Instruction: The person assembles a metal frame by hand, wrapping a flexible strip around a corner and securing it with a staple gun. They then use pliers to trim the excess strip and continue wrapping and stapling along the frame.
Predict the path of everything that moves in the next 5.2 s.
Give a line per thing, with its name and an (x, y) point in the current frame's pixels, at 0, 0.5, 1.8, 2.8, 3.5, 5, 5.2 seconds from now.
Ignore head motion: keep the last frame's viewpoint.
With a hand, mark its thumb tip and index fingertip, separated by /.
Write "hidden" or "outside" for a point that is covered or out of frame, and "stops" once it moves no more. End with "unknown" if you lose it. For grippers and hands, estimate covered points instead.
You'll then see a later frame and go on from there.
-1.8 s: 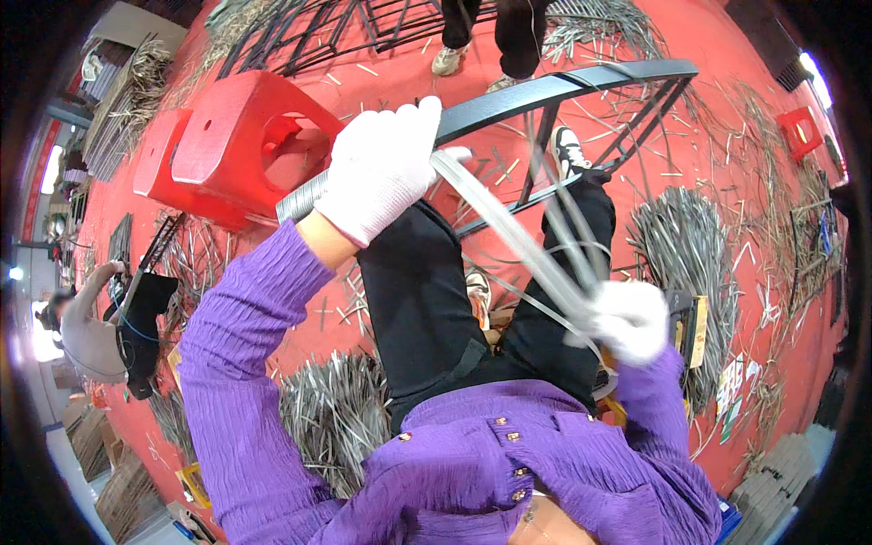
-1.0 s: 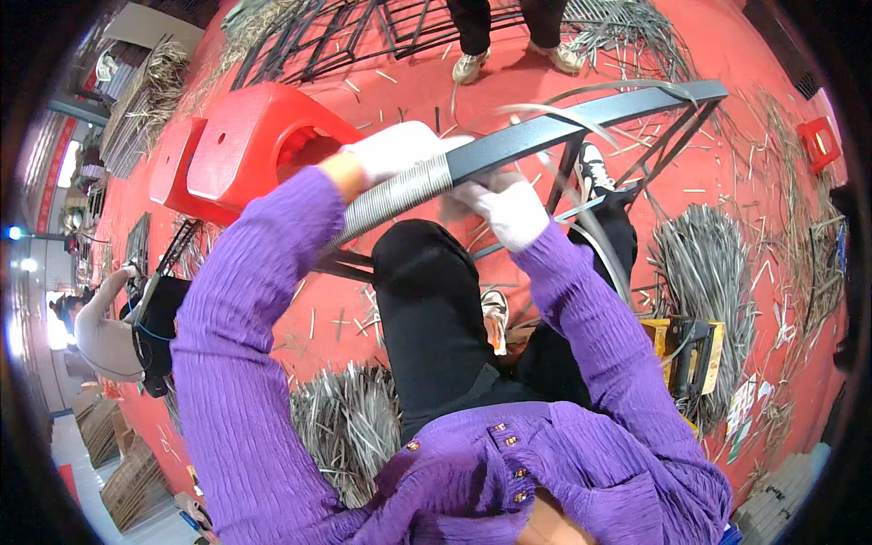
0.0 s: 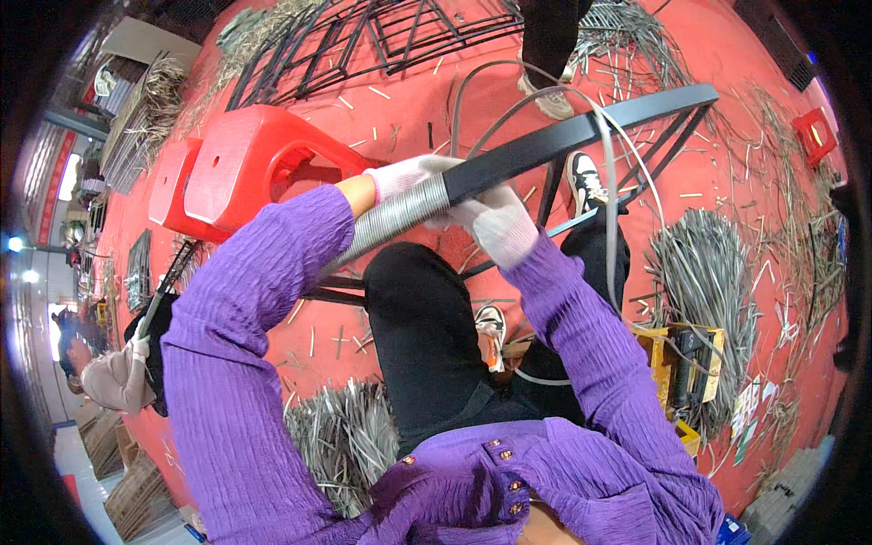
dark metal frame: (470, 176) (505, 158) (491, 160) (468, 214) (481, 203) (494, 190) (495, 193)
gray flexible wrapping strips: (593, 116) (609, 260) (570, 136) (525, 173) (576, 323) (536, 172) (512, 258)
left hand: (460, 186)/(452, 209) (456, 175)/(447, 156) (481, 178)/(477, 192) (445, 239)/(439, 197) (475, 211)/(448, 185) (463, 197)/(466, 187) (454, 208)/(455, 193)
right hand: (450, 195)/(431, 175) (734, 363)/(731, 360) (471, 182)/(455, 164) (452, 257)/(461, 225) (706, 418)/(703, 416) (473, 238)/(469, 240) (536, 337)/(537, 345)

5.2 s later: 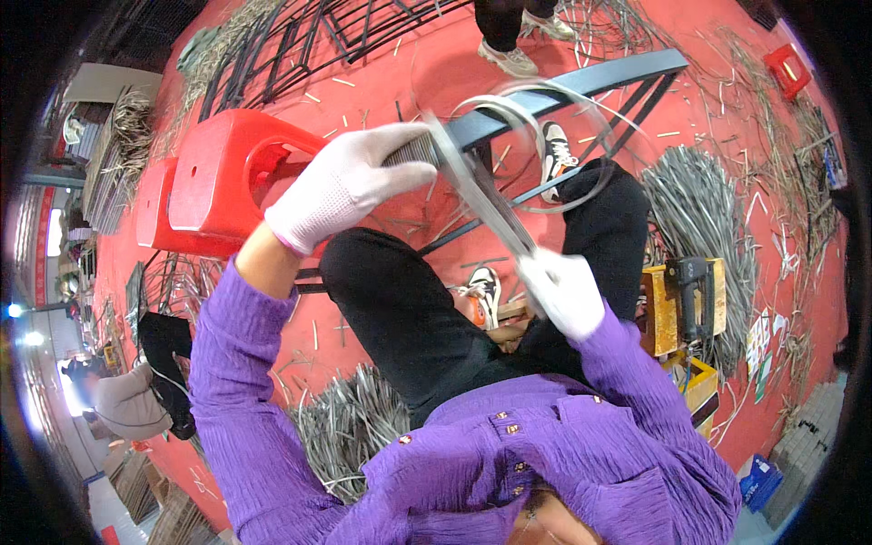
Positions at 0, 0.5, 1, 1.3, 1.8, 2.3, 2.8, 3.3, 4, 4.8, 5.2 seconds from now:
dark metal frame: (456, 134) (471, 138) (463, 142) (460, 142) (473, 149) (478, 140) (469, 135) (499, 123) (472, 136) (484, 127) (500, 125)
gray flexible wrapping strips: (490, 204) (550, 240) (559, 280) (526, 245) (553, 118) (564, 122) (594, 131) (673, 169) (590, 74) (647, 196) (587, 38)
left hand: (419, 154)/(421, 144) (428, 151)/(444, 150) (439, 138)/(444, 159) (436, 170)/(445, 154) (448, 142)/(457, 132) (441, 135)/(438, 141) (467, 167)/(450, 142) (492, 116)/(454, 119) (453, 106)/(451, 109) (491, 161)/(455, 134) (492, 127)/(474, 155)
right hand: (528, 279)/(531, 288) (632, 381)/(630, 386) (670, 363)/(674, 346) (481, 190)/(463, 211) (518, 213)/(521, 173) (450, 164)/(448, 153) (493, 205)/(488, 214) (825, 263)/(827, 247) (461, 152)/(456, 138) (693, 238)/(683, 245) (588, 241)/(576, 221)

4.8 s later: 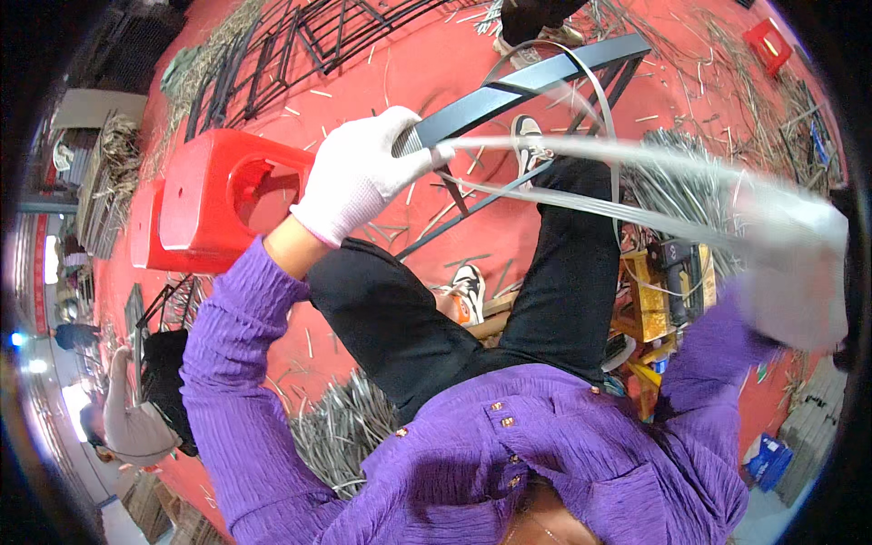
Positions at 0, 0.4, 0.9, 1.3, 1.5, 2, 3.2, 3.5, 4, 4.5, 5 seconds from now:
dark metal frame: (439, 128) (455, 124) (447, 141) (474, 117) (476, 118) (498, 101) (511, 94) (469, 126) (487, 105) (470, 115) (377, 139)
gray flexible wrapping strips: (599, 177) (531, 27) (519, 38) (485, 148) (465, 136) (602, 193) (526, 100) (541, 84) (524, 50) (527, 83) (512, 64)
left hand: (444, 160)/(410, 138) (442, 127)/(431, 155) (457, 118)/(459, 117) (462, 145)/(439, 116) (462, 141)/(437, 124) (474, 128)/(459, 97) (470, 120)/(454, 100) (464, 124)/(460, 143) (484, 88)/(477, 92) (441, 113)/(440, 114) (266, 249)/(255, 234)
right hand: (649, 215)/(642, 223) (539, 229)/(526, 210) (448, 152)/(435, 145) (503, 175)/(483, 160) (484, 184)/(465, 163) (778, 355)/(775, 311) (571, 154)/(548, 136) (474, 150)/(458, 136) (567, 137)/(553, 104) (481, 118)/(465, 111) (400, 138)/(376, 117)

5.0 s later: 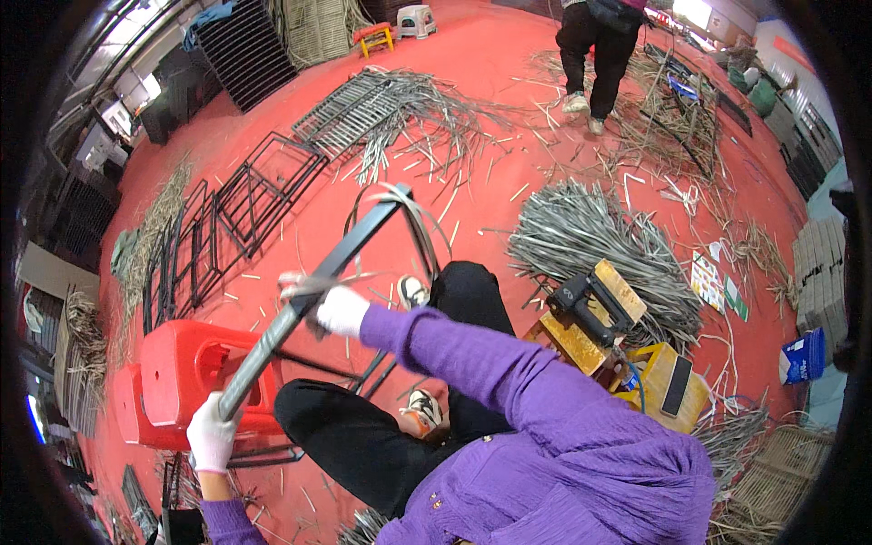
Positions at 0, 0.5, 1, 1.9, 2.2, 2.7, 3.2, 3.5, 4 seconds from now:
dark metal frame: (293, 313) (312, 318) (314, 331) (339, 298) (332, 319) (324, 322) (332, 317) (337, 322) (345, 285)
gray flexible wrapping strips: (361, 225) (338, 301) (347, 291) (422, 297) (317, 225) (352, 336) (358, 247) (392, 263) (365, 319)
left hand: (239, 412)/(227, 402) (315, 343)/(295, 316) (321, 349)/(302, 324) (331, 316)/(318, 312) (317, 289)/(316, 320) (330, 332)/(332, 307) (328, 293)/(337, 313) (345, 320)/(348, 327) (340, 309)/(335, 283)
right hand: (305, 309)/(284, 299) (325, 333)/(305, 314) (332, 336)/(319, 319) (671, 325)/(633, 323) (399, 419)/(378, 406) (365, 350)/(361, 351) (365, 384)/(350, 372) (338, 315)/(333, 314) (405, 347)/(395, 340)

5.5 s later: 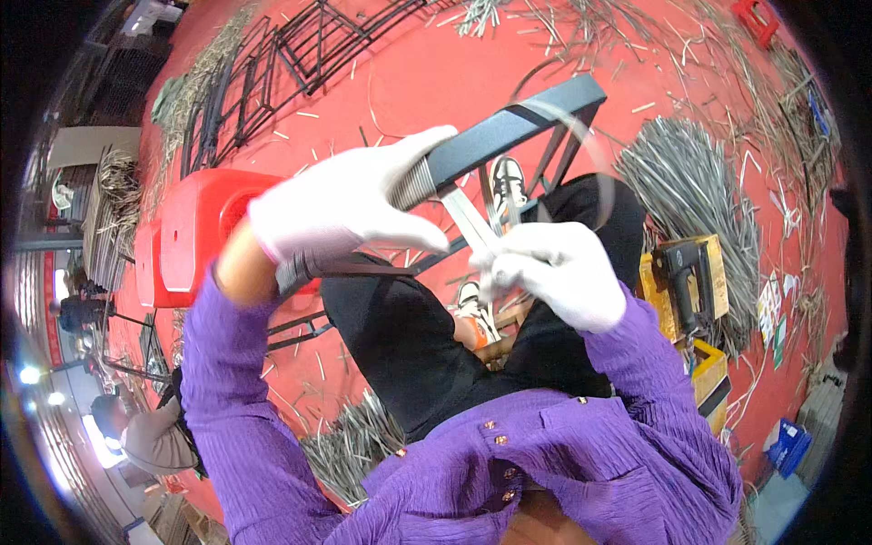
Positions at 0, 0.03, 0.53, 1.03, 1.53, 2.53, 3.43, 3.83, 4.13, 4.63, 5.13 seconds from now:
dark metal frame: (436, 170) (437, 170) (434, 167) (448, 162) (446, 155) (447, 150) (467, 145) (459, 153) (473, 142) (414, 193) (377, 200)
gray flexible wrapping strips: (470, 221) (473, 229) (501, 102) (500, 146) (536, 119) (476, 52) (462, 35) (470, 59) (528, 174) (634, 151) (503, 53)
left hand: (449, 174)/(444, 141) (443, 177)/(443, 130) (453, 155)/(448, 173) (468, 131)/(457, 125) (469, 155)/(459, 154) (479, 119)/(479, 151) (502, 89)/(495, 102) (484, 115)/(489, 108) (514, 162)/(512, 106) (530, 140)/(480, 136) (532, 148)/(484, 131)
right hand: (483, 234)/(463, 233) (497, 254)/(475, 251) (469, 180)/(454, 167) (558, 248)/(541, 216) (503, 199)/(487, 191) (477, 144)/(464, 134) (590, 158)/(546, 188) (496, 139)/(475, 106) (537, 188)/(516, 199) (606, 92)/(579, 83) (496, 84)/(496, 74)

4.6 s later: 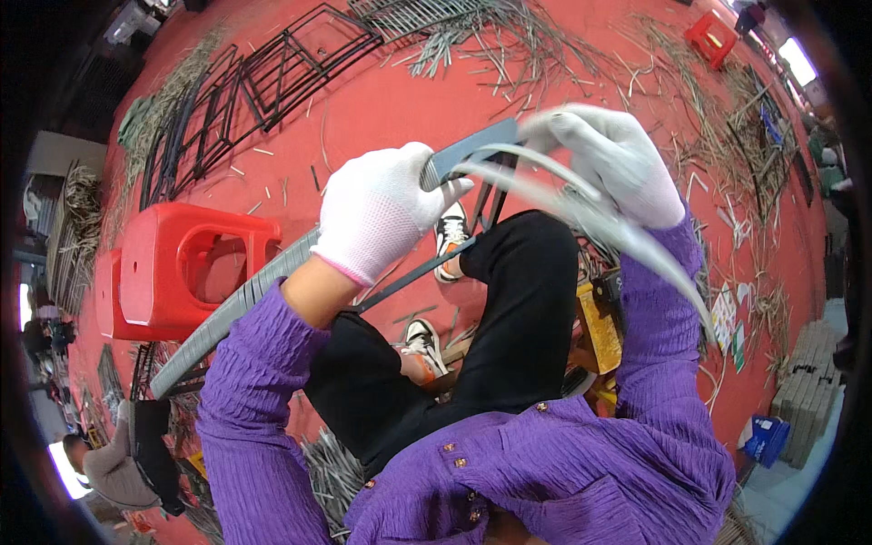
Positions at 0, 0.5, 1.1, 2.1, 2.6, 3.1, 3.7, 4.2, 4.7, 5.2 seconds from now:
dark metal frame: (354, 238) (321, 245) (313, 249) (329, 241) (330, 233) (323, 236) (321, 220) (295, 179) (364, 127) (376, 108)
gray flexible wrapping strips: (559, 191) (438, 105) (449, 156) (479, 126) (460, 156) (472, 136) (465, 116) (415, 81) (379, 60) (353, 53)
left hand: (461, 186)/(415, 184) (464, 194)/(420, 178) (465, 175)/(443, 157) (469, 177)/(439, 155) (473, 169)/(452, 142) (474, 167)/(458, 141) (476, 153)/(449, 136) (431, 90)/(397, 89) (383, 71)/(361, 77) (379, 79)/(362, 75)
right hand: (529, 139)/(506, 131) (428, 135)/(432, 124) (463, 100)/(456, 94) (484, 132)/(456, 118) (508, 135)/(500, 142) (497, 144)/(491, 170) (454, 111)/(444, 108) (456, 54)/(446, 52) (449, 205)/(448, 202) (457, 214)/(461, 217)

